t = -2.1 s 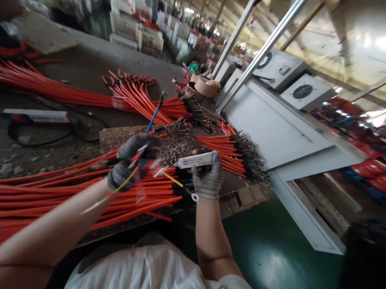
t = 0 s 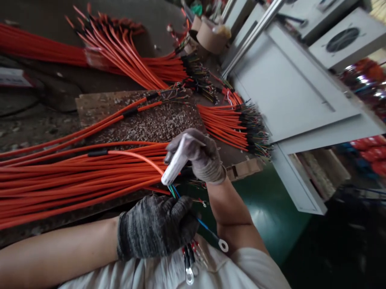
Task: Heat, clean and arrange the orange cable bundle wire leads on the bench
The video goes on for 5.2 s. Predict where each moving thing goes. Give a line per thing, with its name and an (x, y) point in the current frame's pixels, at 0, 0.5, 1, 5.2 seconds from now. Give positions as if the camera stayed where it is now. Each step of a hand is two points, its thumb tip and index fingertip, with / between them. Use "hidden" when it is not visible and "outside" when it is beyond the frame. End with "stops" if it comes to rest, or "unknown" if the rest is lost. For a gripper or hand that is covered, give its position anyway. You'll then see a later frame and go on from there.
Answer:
white adhesive tube: (179, 160) (199, 144) (192, 122) (178, 150)
orange cable with colored leads: (124, 153) (106, 151) (117, 142) hidden
orange cable with colored leads: (118, 120) (118, 120) hidden (117, 139)
left hand: (191, 219)/(196, 211) (183, 175)/(194, 169) (183, 102)/(178, 106) (195, 87)/(187, 82)
right hand: (185, 141)/(169, 147) (218, 133)/(200, 135) (218, 118)/(203, 113) (198, 124)/(180, 122)

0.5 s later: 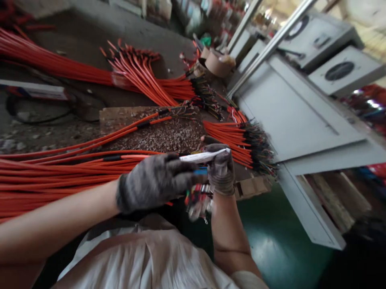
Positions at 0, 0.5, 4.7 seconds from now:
white adhesive tube: (204, 157) (198, 138) (185, 161)
orange cable with colored leads: (125, 157) (133, 150) hidden
orange cable with colored leads: (128, 132) hidden (135, 148)
left hand: (188, 183)/(198, 179) (192, 121)/(187, 123) (203, 110)/(196, 106)
right hand: (221, 149)/(205, 149) (221, 136)/(208, 130) (203, 139)/(188, 137)

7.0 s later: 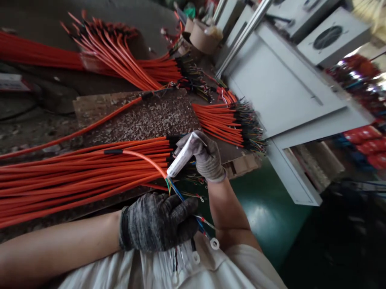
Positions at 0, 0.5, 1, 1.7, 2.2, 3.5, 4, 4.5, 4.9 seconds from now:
white adhesive tube: (183, 156) (189, 154) (211, 128) (216, 149) (199, 113) hidden hidden (203, 139) (189, 150)
orange cable with colored leads: (131, 153) (131, 151) (126, 144) hidden hidden hidden hidden hidden hidden
orange cable with colored leads: (115, 112) (115, 112) (115, 112) (115, 112) (154, 122) (154, 128) hidden hidden (48, 125)
left hand: (196, 222)/(196, 210) (190, 201)/(195, 193) (117, 150)/(116, 147) unknown
right hand: (193, 142)/(180, 143) (200, 150)/(187, 148) (237, 114)/(217, 102) (232, 138)/(222, 131) (210, 100)/(195, 97) unknown

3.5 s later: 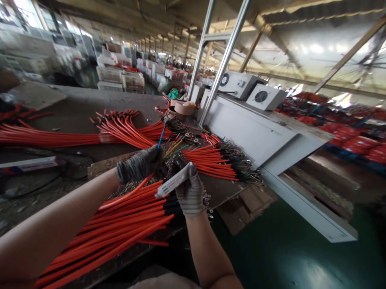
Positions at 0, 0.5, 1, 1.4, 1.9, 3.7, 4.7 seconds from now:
white adhesive tube: hidden hidden (188, 181) (176, 193) hidden (144, 168) (139, 167)
orange cable with colored leads: (142, 184) (138, 188) (98, 189) (91, 191) (75, 195) (80, 197) (95, 195)
left hand: (168, 164)/(160, 160) (170, 164)/(169, 166) (151, 181)/(153, 174) (118, 187)/(151, 177) (124, 187)/(154, 172) (135, 140)/(131, 145) (97, 157)/(102, 160)

